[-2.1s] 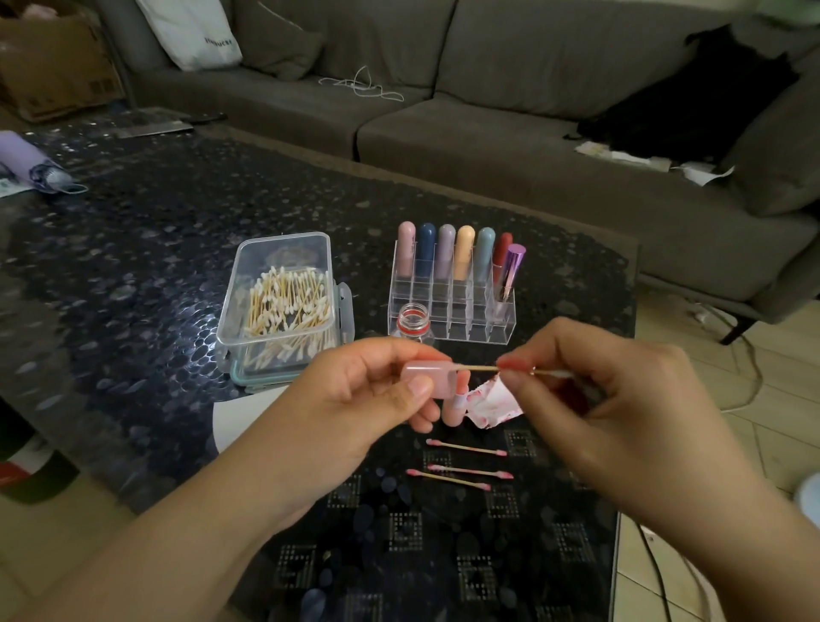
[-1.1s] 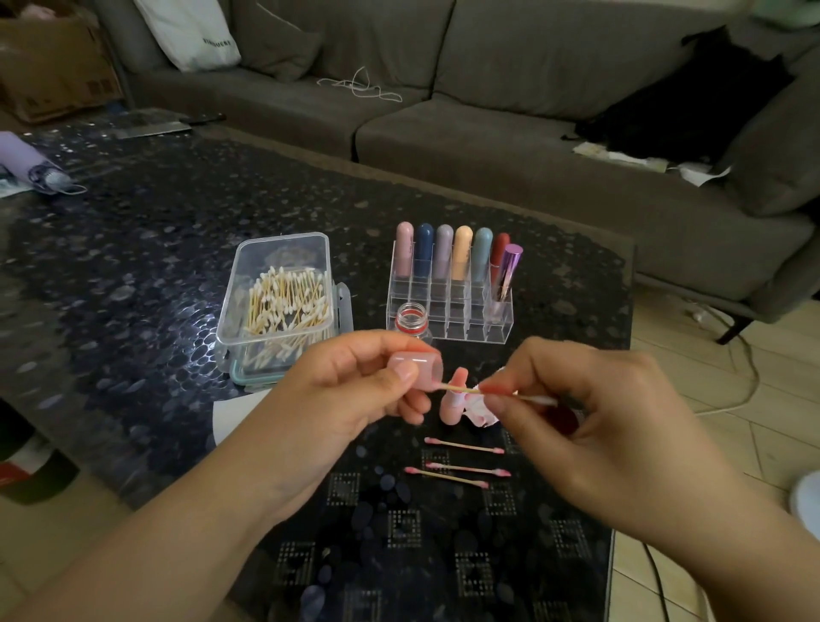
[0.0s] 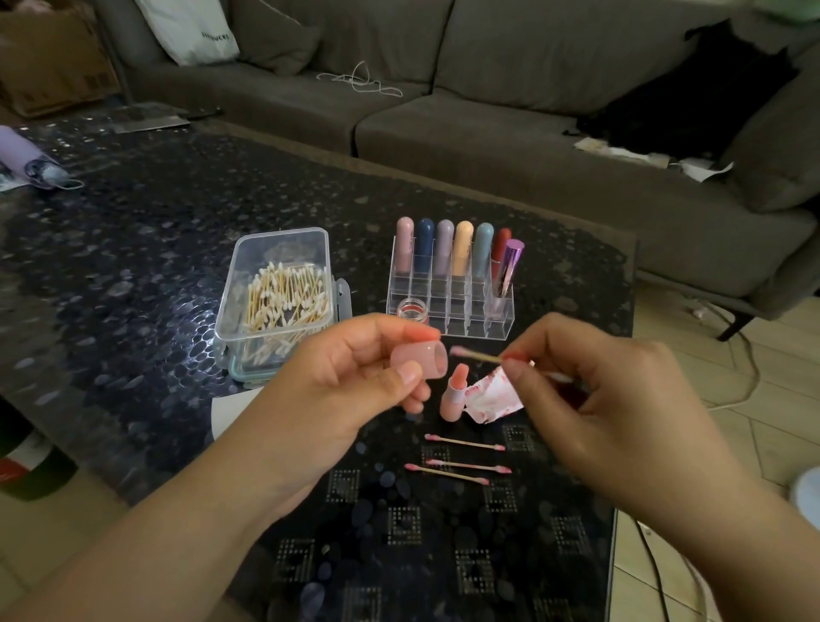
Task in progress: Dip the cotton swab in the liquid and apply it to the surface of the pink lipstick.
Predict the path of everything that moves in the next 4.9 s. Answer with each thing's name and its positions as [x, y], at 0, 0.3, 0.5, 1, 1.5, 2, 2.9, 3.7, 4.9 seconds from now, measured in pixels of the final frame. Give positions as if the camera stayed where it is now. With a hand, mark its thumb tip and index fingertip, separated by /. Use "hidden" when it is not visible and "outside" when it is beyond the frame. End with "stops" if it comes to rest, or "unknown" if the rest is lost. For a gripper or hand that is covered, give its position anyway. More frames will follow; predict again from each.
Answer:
pink lipstick cap: [420, 359] [416, 359] [423, 378] [422, 371] [393, 377] [402, 384] [392, 373] [415, 387] [418, 388]
pink lipstick: [454, 395] [454, 395] [454, 395] [454, 395] [454, 395] [454, 382] [426, 343] [472, 351] [489, 362]
cotton swab: [502, 362] [490, 376] [487, 374] [485, 374] [492, 377] [475, 373] [471, 411] hidden hidden
left hand: [419, 378]/[447, 345] [423, 369]/[445, 353] [422, 379]/[454, 373] [417, 373]/[449, 367] [405, 386]/[404, 351] [416, 394]/[419, 379] [441, 371]/[435, 381] [488, 390]/[465, 405] [491, 399]/[514, 422]
right hand: [492, 374]/[494, 387] [488, 390]/[491, 406] [486, 389]/[490, 403] [489, 388]/[483, 402] [496, 378]/[494, 389] [439, 396]/[444, 386] [469, 399]/[461, 401] [477, 350]/[461, 362] [509, 349]/[467, 354]

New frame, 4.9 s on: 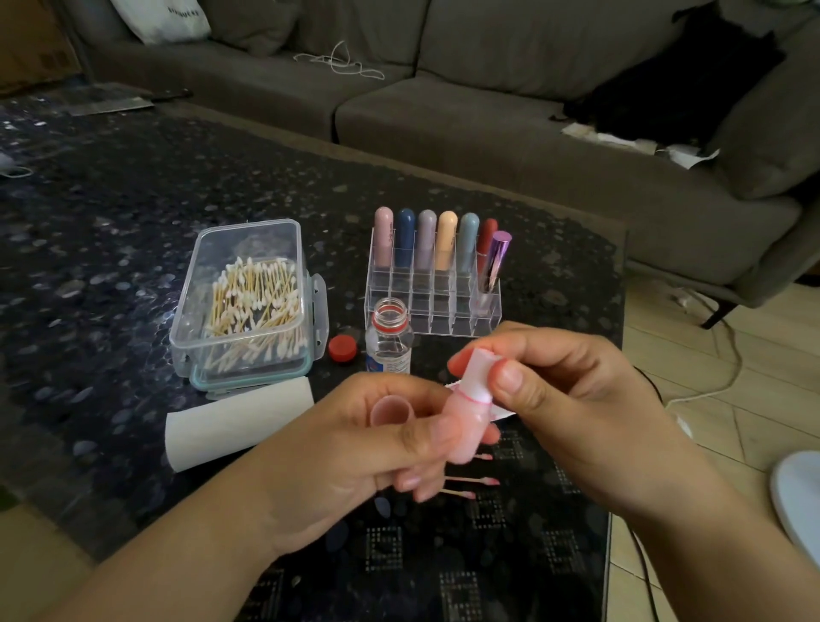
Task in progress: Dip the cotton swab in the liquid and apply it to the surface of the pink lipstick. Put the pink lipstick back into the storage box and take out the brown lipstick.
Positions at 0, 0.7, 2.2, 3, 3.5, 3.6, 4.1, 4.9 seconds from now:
pink lipstick cap: [391, 412] [386, 387] [420, 380] [386, 225] [380, 247] stops
pink lipstick: [470, 404] [454, 366] [439, 417] [373, 241] [372, 264] [373, 266] [376, 269] [381, 275]
brown lipstick in gold tube: [488, 285] [488, 285] [488, 285] [488, 285] [488, 285] [488, 285] [490, 284] [497, 358]
purple metallic lipstick cap: [498, 250] [498, 250] [498, 250] [498, 250] [498, 250] [498, 250] [500, 240] [542, 310]
left hand: [475, 427]/[502, 447] [469, 417]/[460, 382] [442, 376]/[445, 354] [341, 256]/[341, 239] [355, 267]/[356, 255] [354, 267]/[357, 257] [395, 239]/[397, 227] [537, 374]/[523, 332]
right hand: [497, 366]/[448, 370] [445, 374]/[426, 368] [420, 411]/[421, 396] [383, 223]/[387, 212] [380, 246]/[385, 248] [380, 246]/[387, 258] [471, 216]/[480, 199] [526, 295]/[540, 286]

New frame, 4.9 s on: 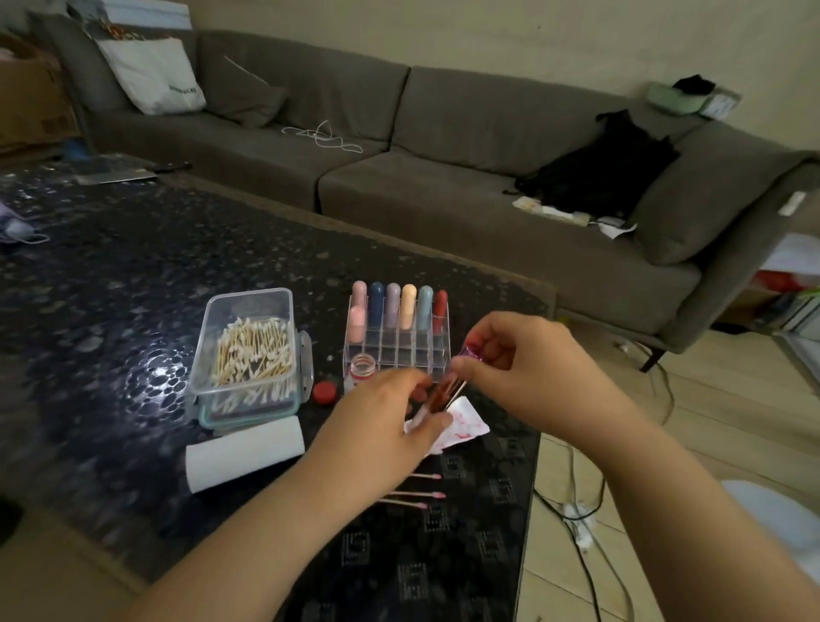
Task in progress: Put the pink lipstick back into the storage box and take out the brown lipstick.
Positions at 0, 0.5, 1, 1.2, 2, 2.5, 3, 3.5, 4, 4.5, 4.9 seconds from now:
brown lipstick in gold tube: [439, 399] [393, 451] [397, 452] [396, 458] [395, 438] [379, 417] [401, 425] [413, 427] stops
purple metallic lipstick cap: [461, 365] [429, 420] [430, 425] [429, 432] [499, 383] [420, 426] [421, 435] stops
left hand: [456, 408]/[450, 380] [420, 459]/[409, 458] [420, 451]/[420, 448] [416, 461]/[420, 461] [394, 445]/[396, 455] [372, 432]/[386, 438] [401, 432]/[407, 447] [408, 441]/[420, 453] [414, 455]/[416, 456] [418, 458]/[412, 453] [420, 465]/[411, 457]
right hand: [447, 357]/[457, 350] [428, 390]/[434, 401] [424, 388]/[433, 412] [423, 398]/[432, 430] [501, 351]/[493, 381] [414, 422]/[415, 418] [415, 409]/[398, 403] [417, 399]/[407, 406] [420, 398]/[409, 406] [419, 400]/[410, 412] [413, 399]/[405, 413]

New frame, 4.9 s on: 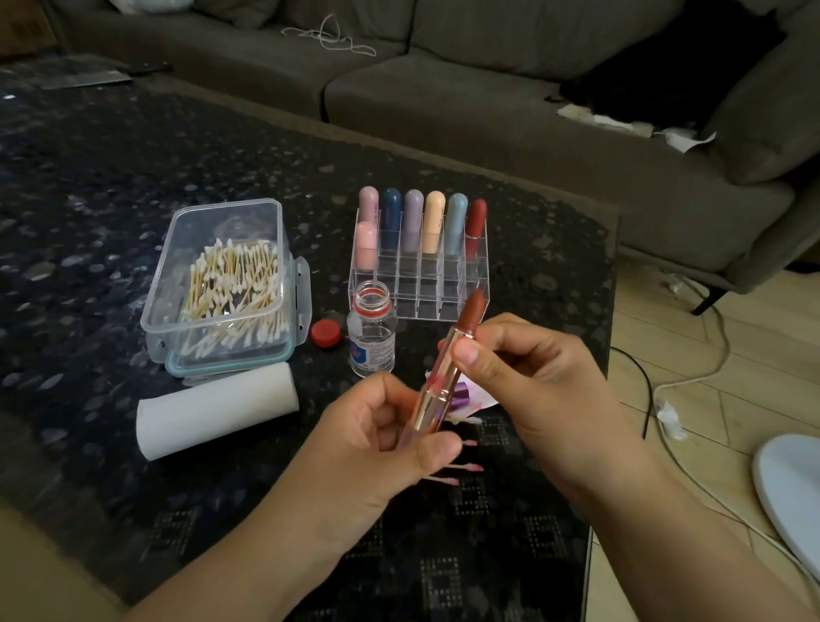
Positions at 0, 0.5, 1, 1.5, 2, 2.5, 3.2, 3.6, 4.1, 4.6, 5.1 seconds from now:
brown lipstick in gold tube: [439, 385] [442, 379] [442, 374] [439, 373] [429, 365] [428, 361] [418, 352] [427, 356] [437, 361] [423, 354] [430, 361]
pink-stained white wipe: [474, 396] [474, 396] [487, 377] [482, 374] [484, 328] [452, 362] [447, 365] [453, 361] [453, 369] [497, 358] [490, 366]
left hand: [459, 445]/[445, 430] [435, 399]/[463, 403] [450, 415]/[457, 407] [440, 409]/[450, 404] [432, 396]/[444, 394] [439, 400]/[452, 384] [430, 390]/[443, 372] [434, 401]/[452, 379] [448, 406]/[460, 378] [439, 403]/[446, 377] [452, 410]/[456, 394]
right hand: [449, 344]/[435, 363] [474, 348]/[444, 326] [509, 379]/[513, 412] [498, 371]/[511, 380] [509, 345]/[503, 320] [479, 366]/[471, 355] [459, 401]/[459, 379] [475, 364]/[465, 373] [457, 380]/[453, 388] [542, 321]/[521, 315] [531, 322]/[495, 318]

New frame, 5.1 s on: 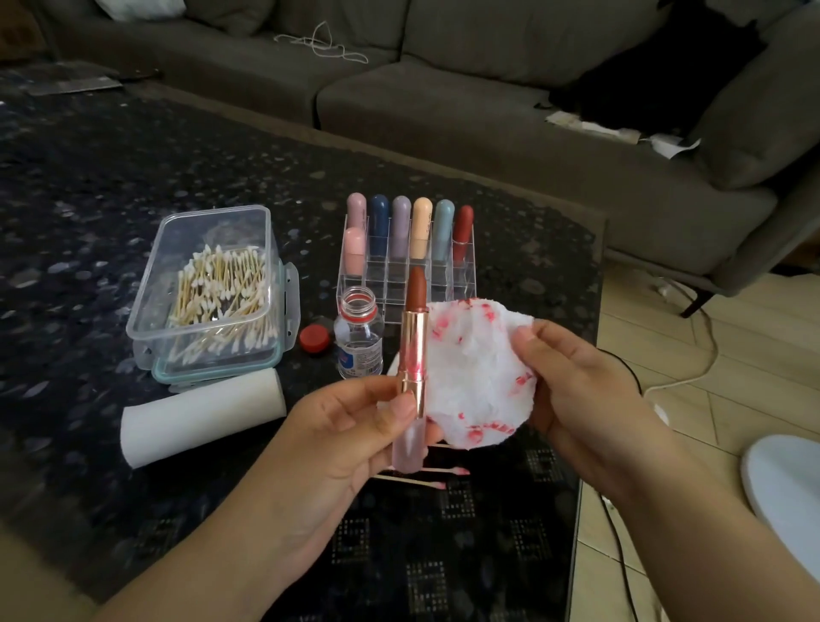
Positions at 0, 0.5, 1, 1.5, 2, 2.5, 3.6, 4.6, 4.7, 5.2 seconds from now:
brown lipstick in gold tube: [413, 365] [407, 364] [423, 370] [435, 375] [440, 387] [445, 394] [456, 371] [455, 374] [453, 372] [453, 357]
pink-stained white wipe: [471, 371] [456, 379] [453, 363] [461, 373] [427, 368] [431, 365] [447, 348] [446, 353] [444, 351] [432, 362]
left hand: [433, 414]/[438, 398] [430, 413]/[427, 382] [430, 418]/[442, 395] [436, 426]/[451, 404] [462, 428]/[457, 410] [436, 408]/[467, 431] [454, 422]/[450, 433] [462, 434]/[448, 430] [458, 433]/[444, 421] [450, 419]/[444, 408]
right hand: [514, 327]/[479, 323] [460, 383]/[453, 359] [470, 351]/[458, 335] [460, 341]/[415, 340] [458, 348]/[415, 351] [467, 335]/[424, 360] [488, 324]/[442, 334] [486, 336]/[442, 332] [487, 338]/[442, 332] [460, 342]/[427, 350]

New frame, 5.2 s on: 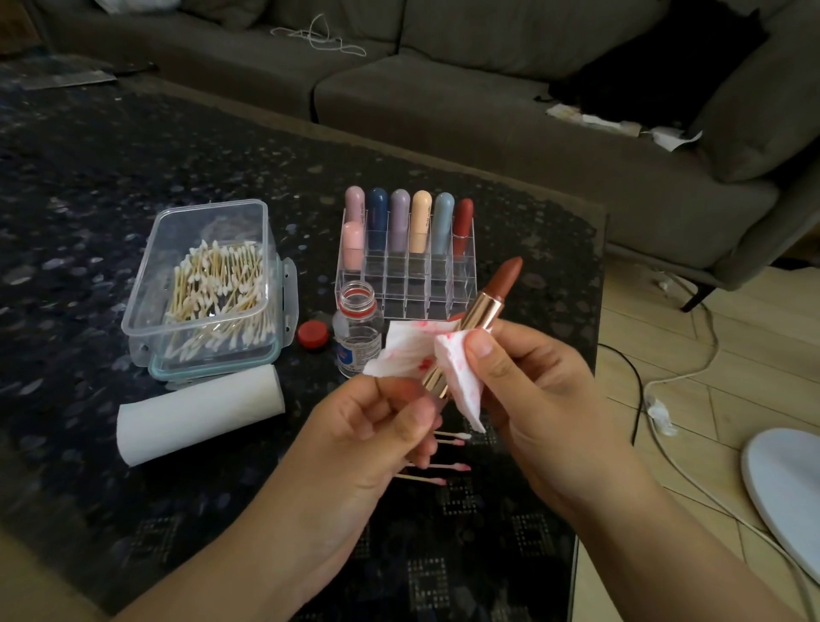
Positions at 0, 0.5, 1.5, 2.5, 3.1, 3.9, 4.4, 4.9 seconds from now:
brown lipstick in gold tube: [454, 351] [460, 341] [467, 331] [319, 345] [352, 364] [330, 381] stops
purple metallic lipstick cap: hidden hidden hidden [430, 387] [426, 382] [364, 437] [361, 455] [362, 461]
pink-stained white wipe: [433, 357] [428, 350] [427, 344] [464, 423] [473, 411] [456, 503] [434, 459] [423, 507]
left hand: [451, 415]/[445, 404] [429, 404]/[444, 396] [453, 402]/[444, 376] [346, 398]/[335, 405] [370, 408]/[366, 394] [371, 442]/[383, 447] [373, 469]/[393, 452] [384, 491]/[396, 461]
right hand: [461, 336]/[427, 345] [464, 342]/[428, 352] [464, 344]/[427, 348] [444, 378]/[437, 343] [417, 404]/[413, 380] [409, 452]/[417, 404] [417, 455]/[400, 439] [427, 481]/[399, 450]

